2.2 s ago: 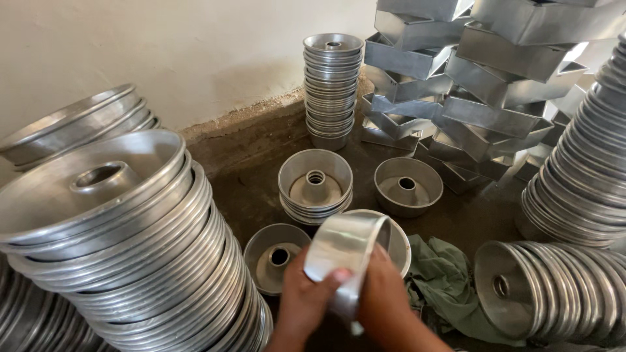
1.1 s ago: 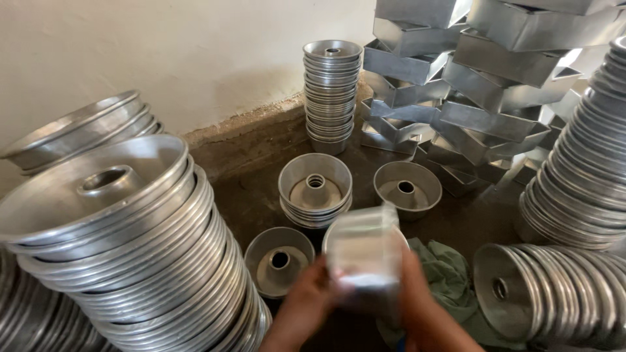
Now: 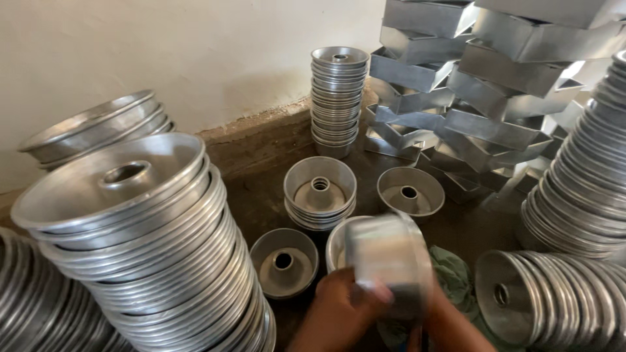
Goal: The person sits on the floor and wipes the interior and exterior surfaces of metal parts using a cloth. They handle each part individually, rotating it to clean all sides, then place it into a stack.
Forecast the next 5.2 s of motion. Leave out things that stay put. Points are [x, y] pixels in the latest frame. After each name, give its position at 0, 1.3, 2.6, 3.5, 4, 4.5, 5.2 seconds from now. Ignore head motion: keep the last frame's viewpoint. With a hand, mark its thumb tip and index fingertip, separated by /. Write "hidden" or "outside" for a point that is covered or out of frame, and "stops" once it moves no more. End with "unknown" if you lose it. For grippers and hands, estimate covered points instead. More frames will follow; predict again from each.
aluminium tube cake pan: [389, 264] [347, 275] [313, 265] [342, 262] [322, 253] [338, 264] [328, 255]
black and white checkered cloth: hidden hidden [344, 263] [412, 272] [416, 232] [372, 283] [364, 243]
left hand: [375, 288]/[367, 269] [326, 254]/[338, 259] [279, 263]/[291, 252] [265, 240]/[298, 243] [267, 247]/[289, 238] [296, 263]/[318, 287] [339, 284]/[336, 267]
right hand: [377, 261]/[369, 246] [373, 253]/[354, 248] [322, 303]/[319, 276] [372, 303]/[357, 271] [415, 221]/[408, 219] [374, 254]/[351, 251] [370, 261]/[370, 247]

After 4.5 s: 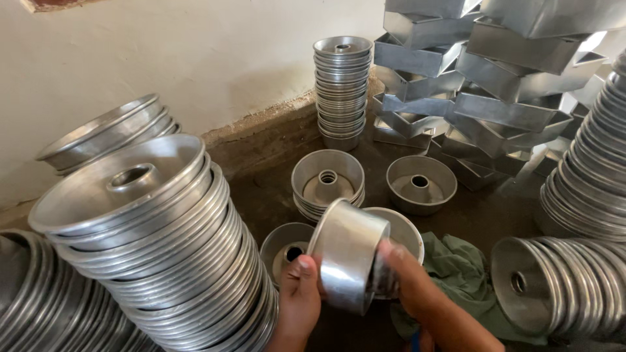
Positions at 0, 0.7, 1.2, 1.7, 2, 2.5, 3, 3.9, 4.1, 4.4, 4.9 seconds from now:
aluminium tube cake pan: [348, 256] [336, 247] [333, 246] [343, 248] [363, 256] [294, 228] [292, 251] stops
aluminium tube cake pan: [399, 241] [399, 241] [399, 241] [399, 241] [399, 241] [399, 241] [399, 241] [369, 250] [369, 254] [379, 250] [382, 241]
black and white checkered cloth: [383, 274] [374, 234] [408, 233] [400, 221] [410, 275] [428, 235] [448, 225] [438, 277] [431, 278] [435, 282] [455, 269]
left hand: [306, 257]/[330, 279] [349, 276]/[346, 259] [254, 252]/[294, 239] [360, 276]/[369, 259] [372, 283]/[383, 277] [327, 261]/[329, 233] [322, 269]/[315, 241] [345, 268]/[335, 260] [341, 271]/[333, 262] [346, 257]/[341, 254] [320, 241]/[328, 242]
right hand: [384, 245]/[362, 243] [380, 252]/[380, 238] [404, 241]/[390, 242] [386, 247]/[382, 238] [393, 248]/[377, 251] [441, 215]/[421, 216] [464, 201]/[451, 224] [424, 256]/[428, 254] [418, 258]/[420, 249] [422, 251]/[421, 245] [438, 246]/[440, 242]

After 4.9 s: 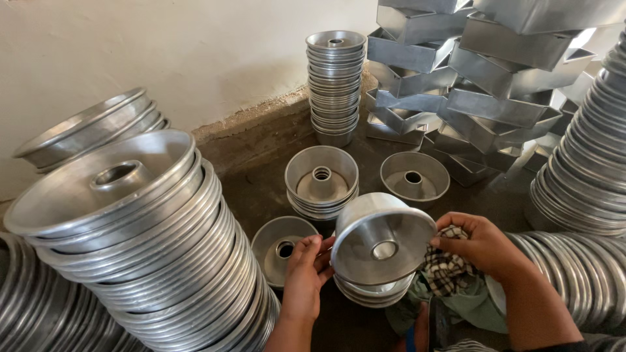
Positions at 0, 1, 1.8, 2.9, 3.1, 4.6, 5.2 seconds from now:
aluminium tube cake pan: [382, 241] [382, 246] [382, 245] [357, 245] [370, 251] [324, 278] [335, 277]
black and white checkered cloth: [448, 264] [452, 277] [450, 276] [425, 242] [396, 219] hidden hidden
left hand: [314, 238]/[322, 239] [319, 242]/[328, 243] [320, 242]/[330, 245] [302, 244]/[325, 236] [316, 244]/[337, 239] [343, 246]/[354, 256] [351, 260]/[351, 257]
right hand: [431, 241]/[433, 238] [431, 260]/[432, 255] [429, 259]/[431, 254] [431, 213]/[428, 210] [421, 208]/[408, 206] [376, 250]/[360, 248] [372, 248]/[356, 247]

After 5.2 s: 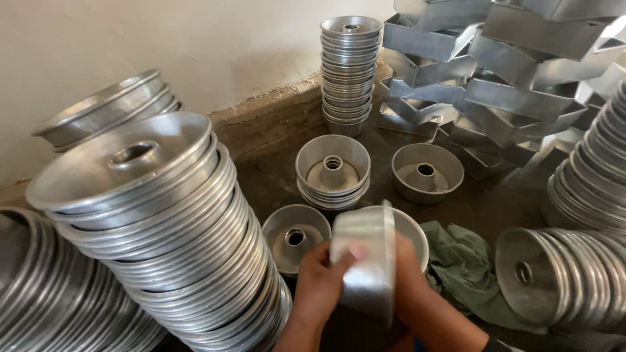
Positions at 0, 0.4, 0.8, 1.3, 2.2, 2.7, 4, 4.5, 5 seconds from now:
aluminium tube cake pan: [364, 261] [362, 258] [395, 258] [351, 246] [373, 254] [342, 233] [338, 220] [378, 247] [357, 252]
black and white checkered cloth: hidden hidden hidden [375, 279] [418, 245] [388, 267] [397, 247] [413, 205] [399, 276]
left hand: [362, 250]/[361, 248] [358, 241]/[362, 239] [405, 293]/[378, 256] [325, 233]/[333, 232] [356, 265]/[354, 255] [286, 228]/[316, 221] [292, 245]/[321, 224] [363, 256]/[366, 277] [335, 265]/[360, 271]
right hand: [381, 239]/[365, 238] [378, 246]/[369, 236] [398, 237]/[384, 227] [383, 229]/[364, 237] [442, 242]/[383, 237] [362, 280]/[363, 251] [395, 252]/[381, 242] [411, 227]/[402, 221] [383, 255]/[369, 251]

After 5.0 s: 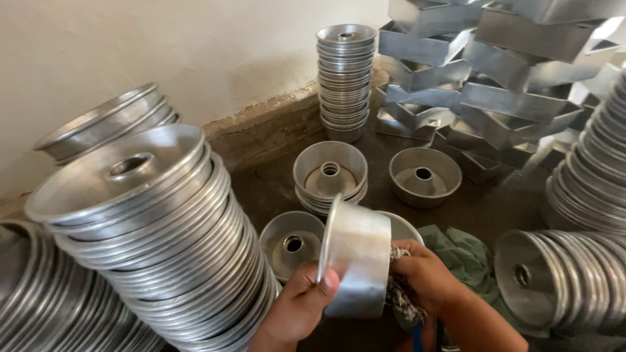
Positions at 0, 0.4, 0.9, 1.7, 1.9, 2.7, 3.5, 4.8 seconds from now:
aluminium tube cake pan: [355, 258] [334, 211] [291, 235] [293, 241] stops
aluminium tube cake pan: [401, 235] [401, 235] [401, 235] [373, 249] [375, 241] [377, 246] [378, 246] [353, 260]
black and white checkered cloth: [399, 282] [420, 233] [467, 215] [431, 265] [442, 256] [450, 270] [452, 270] [371, 232]
left hand: [333, 271]/[358, 277] [345, 261]/[347, 248] [314, 255]/[313, 236] [345, 259]/[334, 254] [334, 245]/[337, 248] [317, 239]/[333, 245] [318, 240]/[333, 246] [320, 239]/[337, 235]
right hand: [382, 261]/[368, 257] [439, 217]/[421, 215] [493, 196]/[478, 197] [410, 246]/[419, 238] [422, 234]/[426, 228] [430, 260]/[432, 250] [427, 260]/[431, 250] [394, 230]/[379, 220]

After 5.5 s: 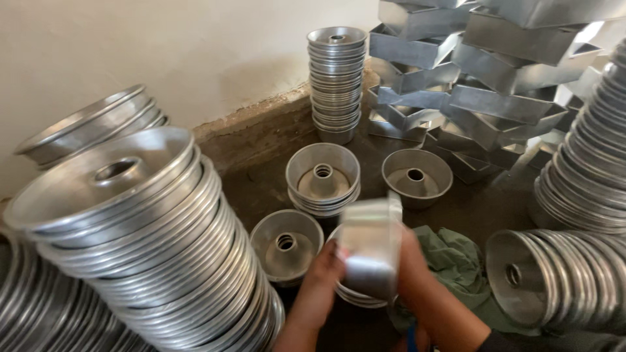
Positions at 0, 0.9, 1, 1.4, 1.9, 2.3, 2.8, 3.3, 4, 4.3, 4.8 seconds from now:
aluminium tube cake pan: [370, 246] [386, 278] [394, 266] [386, 273] [372, 264] [356, 263] [355, 265] [356, 268] [382, 272] [361, 264] [317, 237]
left hand: [350, 256]/[355, 246] [376, 280]/[366, 263] [377, 271]/[373, 259] [367, 281]/[359, 261] [365, 281]/[361, 258] [342, 245]/[351, 250] [350, 252]/[354, 246] [346, 245]/[355, 251] [360, 272]/[361, 263] [349, 245]/[360, 249] [314, 245]/[313, 230]
right hand: [372, 241]/[366, 234] [371, 234]/[362, 234] [384, 231]/[372, 233] [375, 238]/[360, 243] [374, 236]/[360, 239] [370, 251]/[361, 244] [368, 256]/[360, 250] [370, 253]/[362, 249] [369, 240]/[359, 242] [371, 257]/[364, 248] [401, 242]/[383, 239]

